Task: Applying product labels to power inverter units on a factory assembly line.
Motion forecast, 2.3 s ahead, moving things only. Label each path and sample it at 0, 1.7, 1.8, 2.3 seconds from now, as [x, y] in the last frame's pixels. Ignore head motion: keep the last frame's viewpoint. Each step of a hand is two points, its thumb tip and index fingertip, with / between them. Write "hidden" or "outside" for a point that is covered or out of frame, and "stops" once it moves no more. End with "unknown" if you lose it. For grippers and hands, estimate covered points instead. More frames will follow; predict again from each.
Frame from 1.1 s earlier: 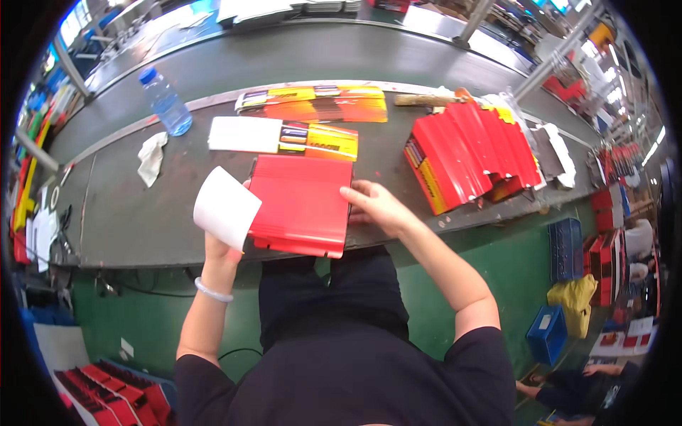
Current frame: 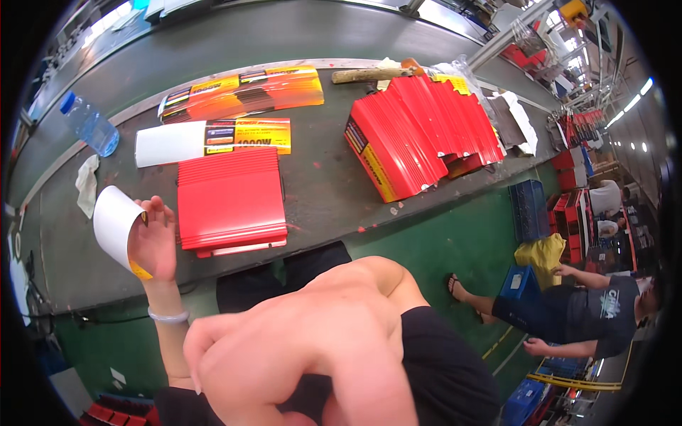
curled label sheet with white backing: [117, 226] [169, 199] [171, 197] [148, 178]
left hand: [130, 224]/[137, 205] [158, 191]/[163, 169] [162, 188]/[165, 167] [137, 187]/[144, 167]
right hand: outside [341, 103]/[314, 97] [335, 105]/[311, 99] [350, 107]/[322, 102]

